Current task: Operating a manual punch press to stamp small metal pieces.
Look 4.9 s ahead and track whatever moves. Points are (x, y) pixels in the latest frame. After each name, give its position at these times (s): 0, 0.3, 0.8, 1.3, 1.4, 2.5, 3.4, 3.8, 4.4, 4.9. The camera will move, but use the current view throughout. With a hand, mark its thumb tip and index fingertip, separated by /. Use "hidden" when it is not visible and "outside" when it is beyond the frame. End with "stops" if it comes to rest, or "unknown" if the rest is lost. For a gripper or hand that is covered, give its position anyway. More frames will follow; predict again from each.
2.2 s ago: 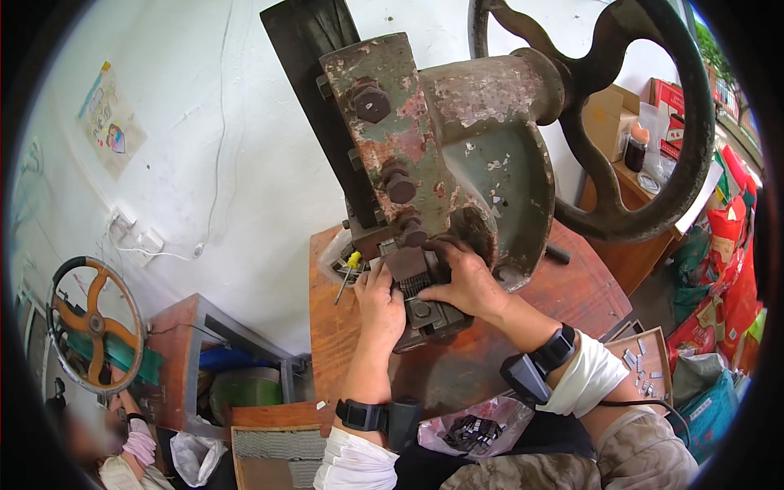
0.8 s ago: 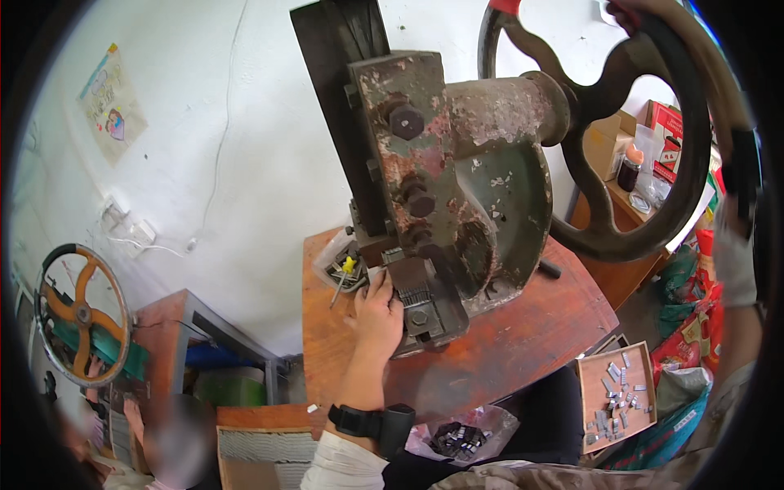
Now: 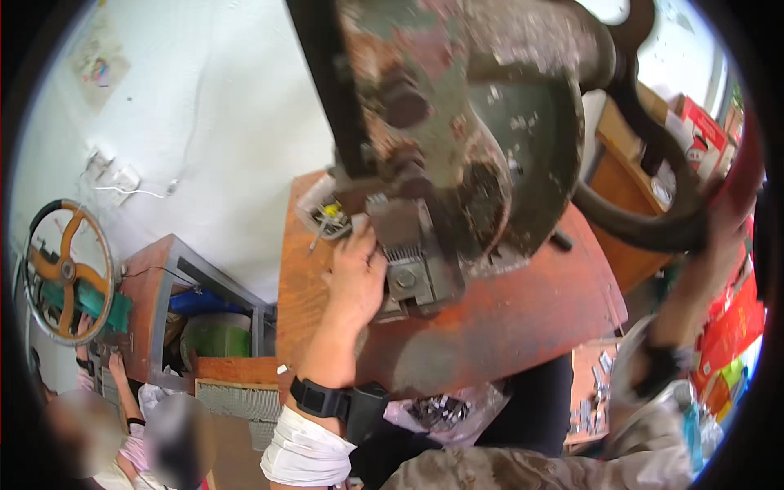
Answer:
stack of small metal pieces: (402, 252) (399, 251) (380, 243) (313, 323) (353, 349) (392, 347) (372, 345) (342, 359) (350, 429) (263, 434)
left hand: (379, 254)/(382, 229) (377, 256)/(385, 227) (407, 242)/(381, 225) (324, 333)/(312, 313) (357, 363)/(337, 340) (409, 356)/(373, 332) (382, 361)/(343, 321) (336, 343)/(343, 337) (330, 413)/(363, 412) (277, 432)/(265, 428)
right hand: (685, 181)/(692, 168) (732, 163)/(733, 151) unknown

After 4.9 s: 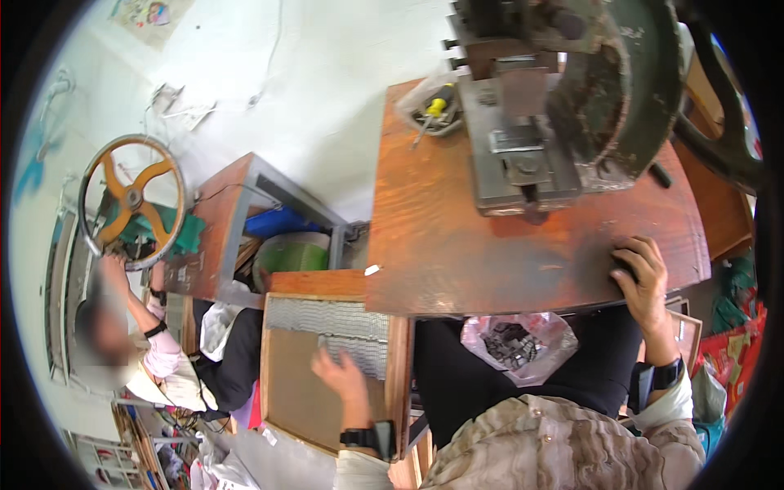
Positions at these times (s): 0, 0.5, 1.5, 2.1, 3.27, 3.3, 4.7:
stack of small metal pieces: hidden hidden (334, 350) (333, 351) (487, 140) (487, 138) (519, 146)
left hand: (347, 350)/(334, 345) (327, 352)/(318, 348) (340, 355)/(326, 346) (339, 356)/(326, 347) (497, 146)/(478, 133) (502, 142)/(482, 129) (488, 143)/(490, 119)
right hand: (616, 275)/(621, 254) (622, 263)/(626, 252) (625, 260)/(628, 252) unknown

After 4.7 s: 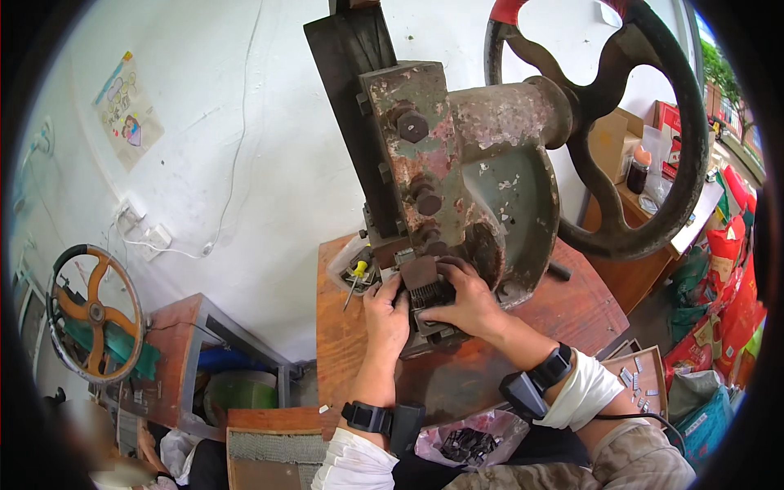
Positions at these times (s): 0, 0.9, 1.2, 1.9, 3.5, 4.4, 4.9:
stack of small metal pieces: (429, 294) (424, 296) (425, 299) (422, 303) (359, 362) (411, 385) (388, 422)
left hand: (404, 296)/(404, 275) (405, 300)/(405, 277) (407, 305)/(409, 281) (404, 305)/(406, 285) (378, 370)/(353, 357) (423, 385)/(401, 378) (345, 412)/(396, 413)
right hand: (425, 313)/(437, 264) (437, 321)/(446, 266) outside/(623, 1) (685, 163)/(688, 146) unknown

